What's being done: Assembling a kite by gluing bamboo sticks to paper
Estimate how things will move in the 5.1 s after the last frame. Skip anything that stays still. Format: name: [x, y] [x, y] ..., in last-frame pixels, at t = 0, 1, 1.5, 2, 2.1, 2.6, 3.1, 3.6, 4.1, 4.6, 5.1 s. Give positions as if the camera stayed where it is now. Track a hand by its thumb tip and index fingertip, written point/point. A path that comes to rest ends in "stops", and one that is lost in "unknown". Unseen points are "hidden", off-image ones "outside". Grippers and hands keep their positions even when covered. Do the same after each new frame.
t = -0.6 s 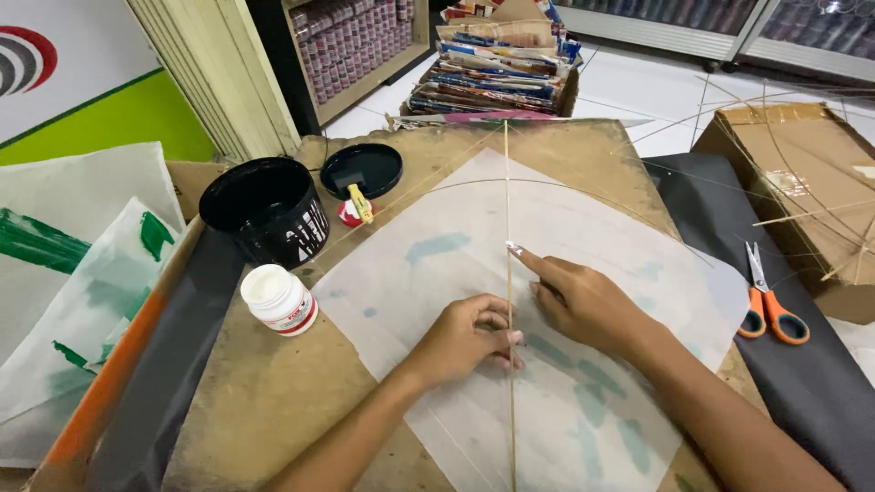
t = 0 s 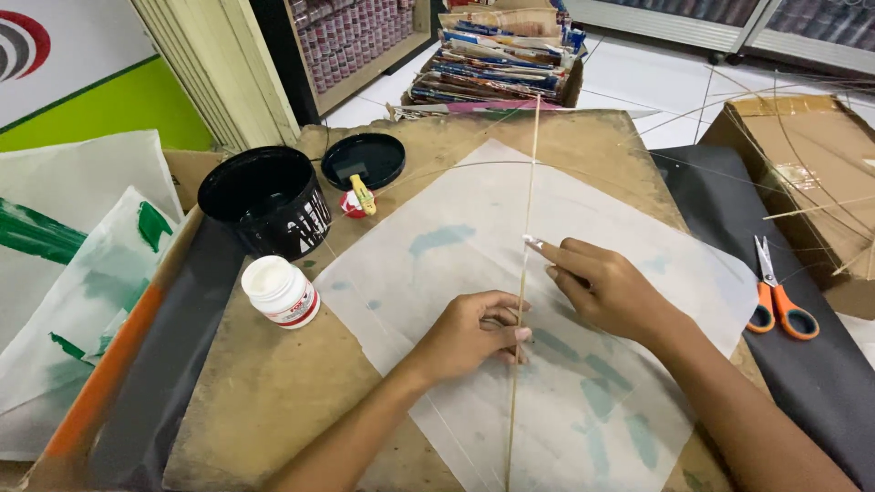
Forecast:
bamboo kite frame with string: [525, 260] [516, 258] [524, 264] [521, 257] [525, 256] [540, 260] [536, 254] [536, 253] [533, 254] [521, 281] [524, 259]
left hand: [527, 336]/[528, 309] [520, 318]/[523, 294] [525, 326]/[527, 308] [520, 321]/[522, 306] [523, 327]/[524, 312] [524, 330]/[529, 315] [525, 323]/[530, 306] [526, 321]/[531, 304] [524, 318]/[528, 301] [528, 327]/[529, 290] [523, 312]/[522, 308]
right hand: [553, 272]/[526, 253] [547, 286]/[517, 273] [559, 269]/[532, 251] [551, 273]/[534, 249] [558, 266]/[537, 235] [547, 284]/[520, 273] [556, 273]/[538, 237] [565, 269]/[547, 222] [574, 273]/[554, 254] [554, 285]/[536, 248] [532, 294]/[545, 212]

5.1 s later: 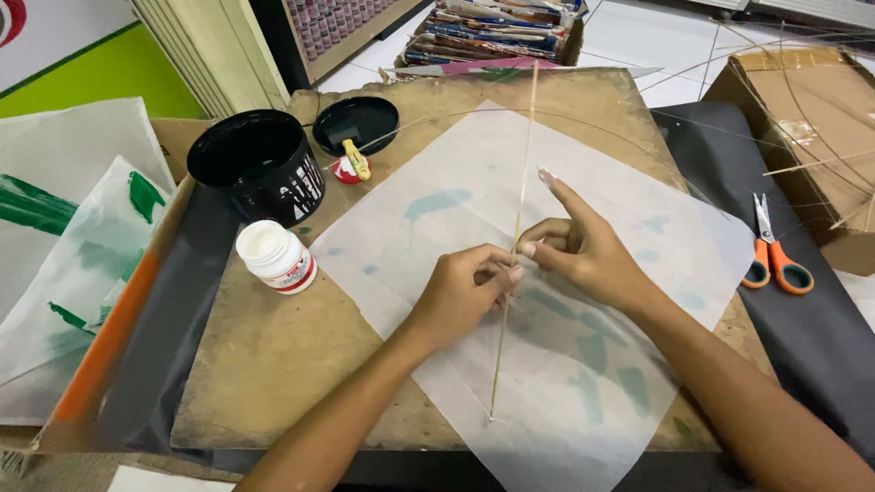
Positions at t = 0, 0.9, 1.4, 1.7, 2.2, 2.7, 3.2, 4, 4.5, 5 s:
bamboo kite frame with string: [520, 220] [537, 201] [531, 203] [514, 221] [513, 231] [515, 237] [516, 229] [526, 237] [515, 230] [516, 235]
left hand: [518, 273]/[517, 269] [527, 303]/[514, 304] [513, 284]/[505, 297] [505, 276]/[498, 290] [497, 279]/[493, 293] [497, 281]/[492, 294] [496, 279]/[492, 291] [506, 290]/[498, 302] [499, 284]/[491, 298] [500, 284]/[490, 299]
right hand: [527, 254]/[541, 171] [537, 238]/[568, 155] [554, 223]/[538, 175] [552, 235]/[519, 211] [550, 245]/[509, 228] [556, 248]/[523, 229] [557, 255]/[526, 211] [563, 238]/[534, 202] [545, 260]/[499, 242] [544, 276]/[520, 285]

